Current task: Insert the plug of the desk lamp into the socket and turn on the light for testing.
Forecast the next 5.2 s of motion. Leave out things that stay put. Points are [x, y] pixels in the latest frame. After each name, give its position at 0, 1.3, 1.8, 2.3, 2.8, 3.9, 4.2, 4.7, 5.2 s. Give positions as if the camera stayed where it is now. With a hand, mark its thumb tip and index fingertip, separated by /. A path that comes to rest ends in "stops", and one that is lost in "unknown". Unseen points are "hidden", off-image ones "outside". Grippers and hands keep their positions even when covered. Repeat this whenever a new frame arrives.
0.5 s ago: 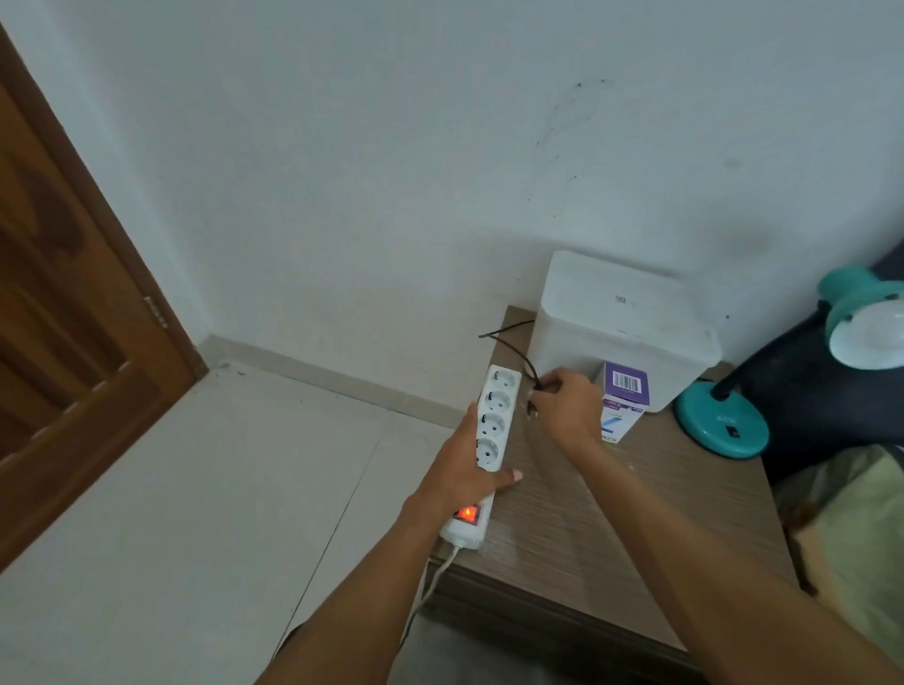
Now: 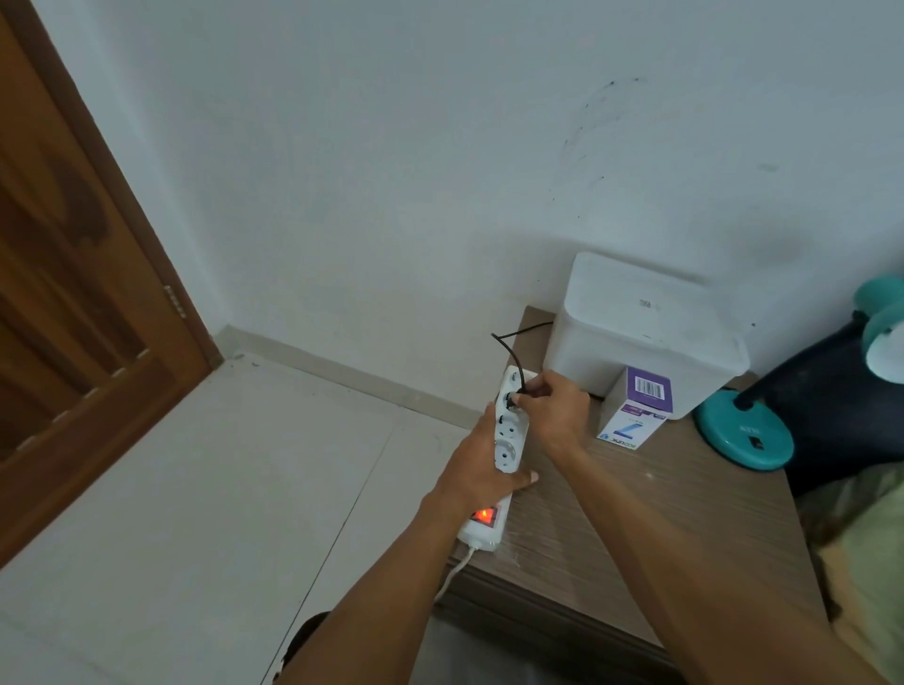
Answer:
left hand: [538, 472]/[501, 401] [540, 473]/[502, 404] [623, 506]/[601, 445] [749, 503]/[732, 456] [742, 464]/[727, 426] [736, 459]/[721, 426] [734, 458]/[721, 426] [741, 458]/[721, 429] [741, 515]/[728, 459]
right hand: [516, 397]/[523, 395] [539, 403]/[548, 392] [655, 485]/[659, 465] [779, 507]/[797, 489] [758, 466]/[763, 442] [746, 465]/[764, 441] [746, 466]/[764, 440] [739, 465]/[759, 443] [746, 468]/[774, 428]

